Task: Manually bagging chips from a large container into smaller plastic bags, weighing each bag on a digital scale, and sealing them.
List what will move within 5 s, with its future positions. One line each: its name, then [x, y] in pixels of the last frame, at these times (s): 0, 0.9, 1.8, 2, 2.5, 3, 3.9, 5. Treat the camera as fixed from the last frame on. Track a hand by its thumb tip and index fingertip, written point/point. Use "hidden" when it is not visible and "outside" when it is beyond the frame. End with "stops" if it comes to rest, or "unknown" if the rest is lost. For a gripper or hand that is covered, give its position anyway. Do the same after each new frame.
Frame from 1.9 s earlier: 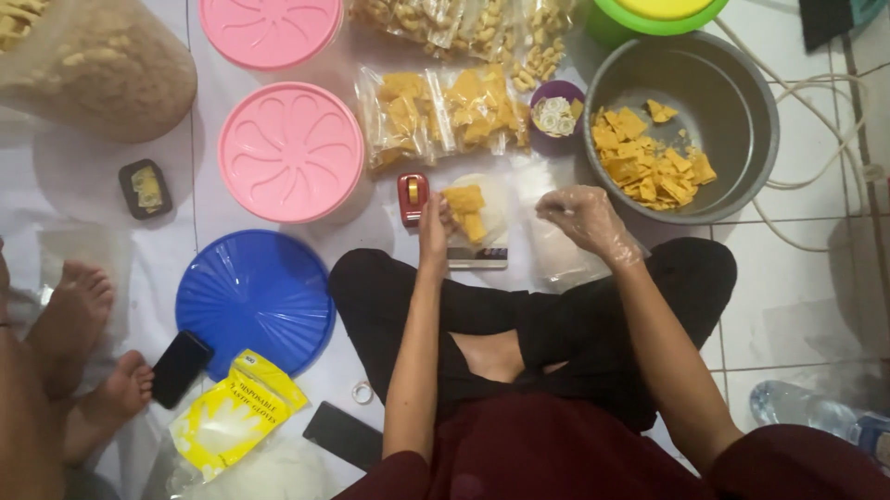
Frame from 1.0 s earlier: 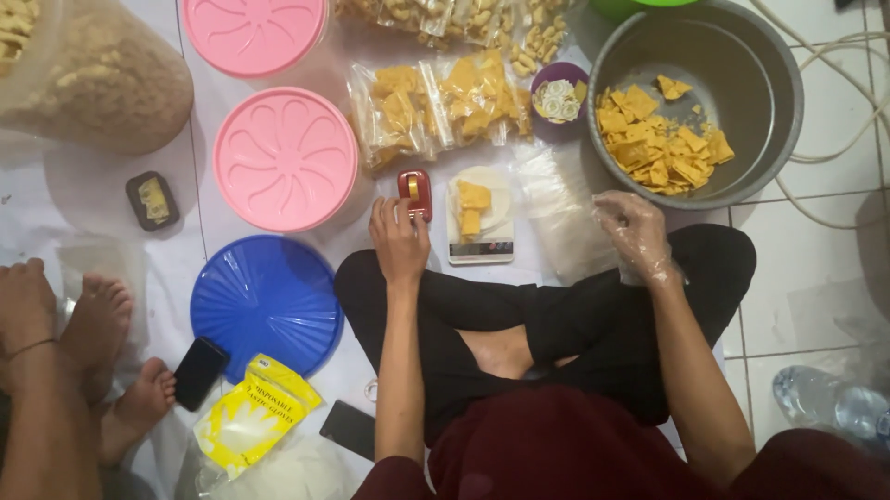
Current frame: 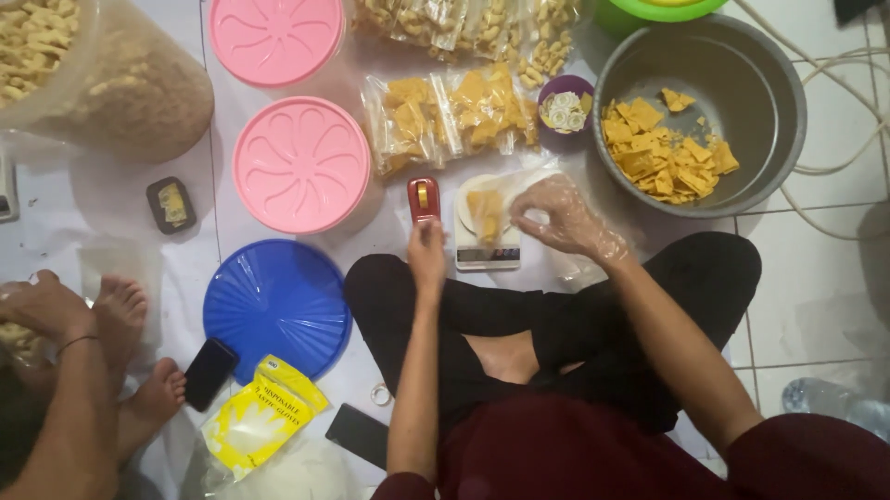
clear plastic bag of yellow chips: [488, 214] [540, 231] [527, 235] [526, 235] [541, 237] [536, 236] [532, 256] [519, 266]
left hand: [437, 224]/[436, 223] [530, 256]/[529, 231] [511, 252]/[512, 222] [499, 248]/[500, 222] [497, 242]/[502, 210] [509, 253]/[511, 230] [509, 263]/[504, 241] [492, 264]/[508, 239]
right hand: [512, 218]/[513, 220] [577, 268]/[556, 226] [553, 251]/[543, 226] [554, 252]/[544, 216] [555, 251]/[574, 226] [557, 241]/[559, 229] [566, 262]/[550, 231] [548, 285]/[538, 279]

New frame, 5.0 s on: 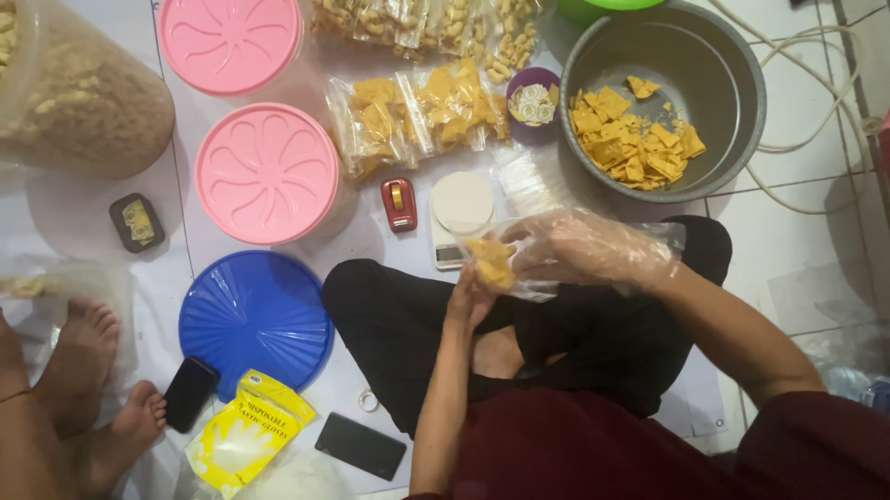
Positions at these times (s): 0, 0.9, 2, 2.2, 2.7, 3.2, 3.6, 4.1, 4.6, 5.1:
clear plastic bag of yellow chips: [494, 261] [473, 249] [452, 196] [452, 196] [452, 196] [452, 196] [455, 193] [461, 243] stops
left hand: [469, 262]/[484, 236] [476, 248]/[469, 235] [416, 223]/[399, 213] [385, 227]/[370, 212] [384, 231]/[372, 218] [385, 230]/[375, 219] [402, 223]/[391, 212] [427, 234]/[454, 217] [427, 234]/[453, 222] [436, 230]/[455, 222]
right hand: [521, 277]/[512, 272] [518, 223]/[512, 159] [507, 198]/[512, 187] [527, 188]/[545, 178] [567, 195]/[570, 198] [529, 207]/[537, 195] [475, 203]/[479, 187] [482, 264]/[493, 249] [515, 233]/[523, 231] [554, 134]/[555, 133]

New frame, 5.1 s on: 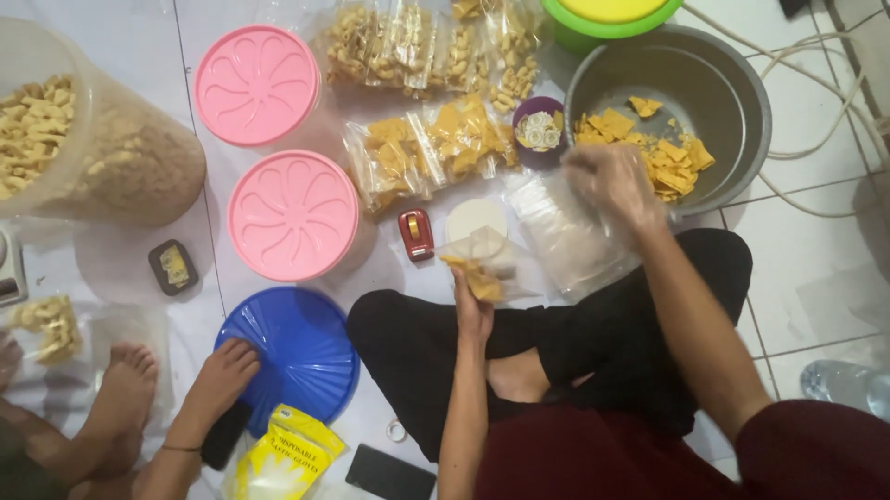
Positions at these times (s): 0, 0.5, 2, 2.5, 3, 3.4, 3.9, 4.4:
clear plastic bag of yellow chips: [480, 274] [487, 271] [482, 272] [484, 283] [513, 305] [520, 303] [474, 281] [475, 262]
small round label: hidden hidden [558, 239] [540, 263] [525, 282] [515, 294] [466, 273] [463, 260]
left hand: [453, 267]/[472, 258] [461, 260]/[478, 258] [460, 267]/[475, 254] [458, 276]/[473, 262] [509, 311]/[501, 315] [512, 305]/[507, 285] [474, 287]/[467, 265] [477, 270]/[464, 246]
right hand: [561, 174]/[562, 172] [529, 161]/[527, 144] [563, 241]/[558, 220] [509, 296]/[500, 281] [529, 311]/[530, 298] [533, 301]/[534, 293] [560, 321]/[562, 277] [535, 286]/[541, 245]

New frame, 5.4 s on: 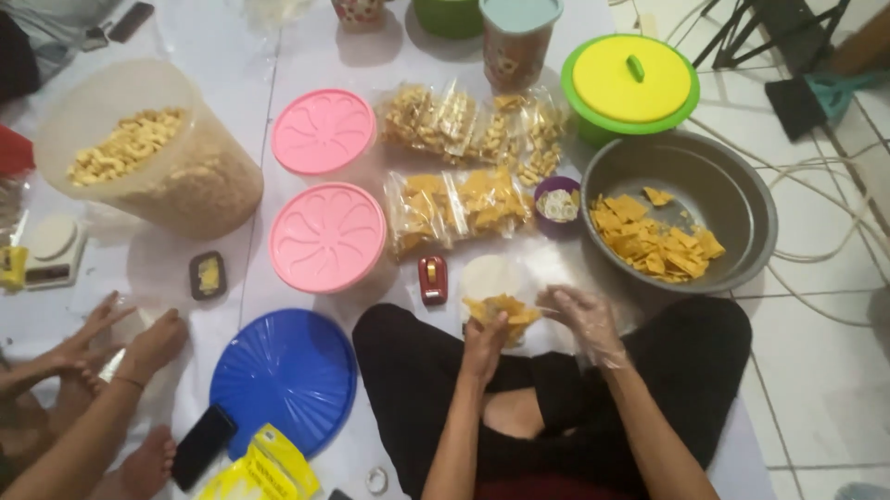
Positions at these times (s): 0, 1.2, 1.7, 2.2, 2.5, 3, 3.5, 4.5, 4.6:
clear plastic bag of yellow chips: [503, 314] [526, 327] [527, 330] [528, 328] [526, 350] [521, 342] stops
left hand: [504, 317]/[493, 300] [519, 313]/[510, 305] [508, 308]/[498, 311] [496, 295]/[489, 290] [501, 296]/[510, 295] [494, 297]/[505, 299] [512, 315]/[501, 286] [511, 316]/[513, 294] [512, 318]/[516, 307]
right hand: [557, 292]/[553, 285] [538, 310]/[541, 303] [546, 300]/[545, 289] [551, 285]/[550, 282] [538, 302]/[534, 294] [541, 313]/[537, 307] [541, 308]/[537, 298] [535, 313]/[534, 302] [537, 317]/[535, 305]

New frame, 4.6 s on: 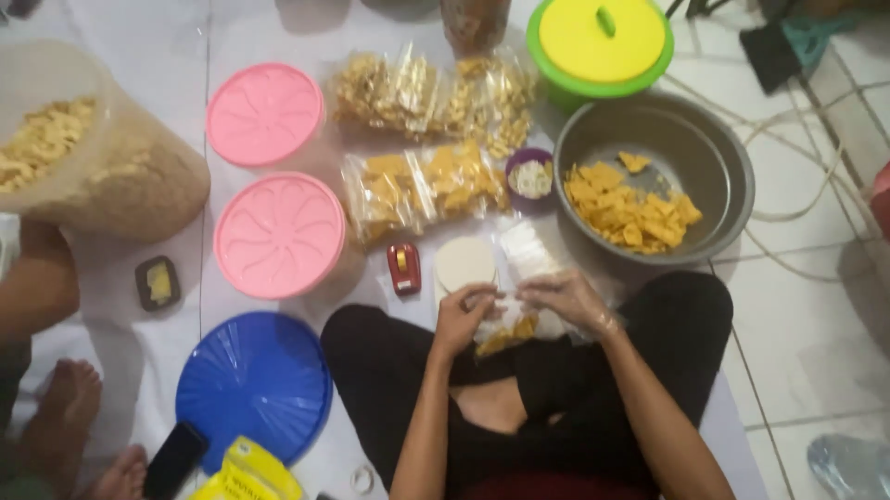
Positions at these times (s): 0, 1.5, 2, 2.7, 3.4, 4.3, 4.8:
clear plastic bag of yellow chips: [508, 328] [500, 322] [496, 322] [505, 329] [490, 327] [459, 306] [452, 298]
left hand: [498, 304]/[502, 292] [494, 299]/[488, 280] [489, 302]/[489, 300] [506, 305]/[497, 286] [471, 311]/[462, 283] [399, 281]/[405, 282] [409, 279]/[405, 281]
right hand: [525, 302]/[522, 289] [521, 300]/[520, 289] [517, 303]/[514, 296] [510, 299]/[518, 302] [485, 297]/[481, 293] [424, 276]/[418, 268] [410, 270]/[412, 267]

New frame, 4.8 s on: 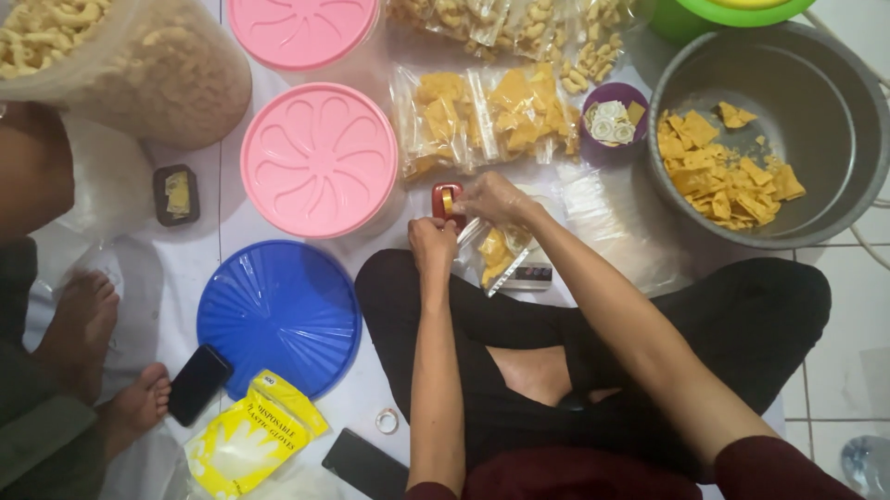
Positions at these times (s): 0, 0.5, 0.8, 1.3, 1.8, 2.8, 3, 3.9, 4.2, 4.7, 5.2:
clear plastic bag of yellow chips: [498, 254] [499, 251] [499, 251] [506, 251] [587, 285] [588, 294] [577, 306] [497, 254] [586, 262] [671, 405] [757, 493]
yellow tape roll: [448, 201] [452, 205] [450, 201] [453, 204] [456, 211] [456, 211] [456, 211] [456, 202] [500, 209] [648, 313] [722, 390]
slim black smartphone: [367, 465] [367, 465] [367, 465] [367, 465] [373, 472] [360, 469] [377, 481] stops
left hand: [450, 224]/[444, 225] [463, 227]/[447, 227] [463, 224]/[449, 224] [463, 224]/[451, 220] [369, 407]/[331, 432] [375, 437]/[331, 488] [388, 402]/[369, 377] [450, 229]/[460, 216] [509, 245]/[496, 213] [622, 330]/[616, 309] [669, 414]/[666, 377]
right hand: [455, 217]/[456, 212] [447, 210]/[454, 213] [448, 206]/[453, 211] [460, 205]/[466, 200] [576, 226]/[577, 226] [574, 236]/[572, 236] [547, 251]/[547, 248] [455, 209]/[457, 207] [533, 219]/[516, 201] [611, 310]/[601, 275] [667, 370]/[648, 367]

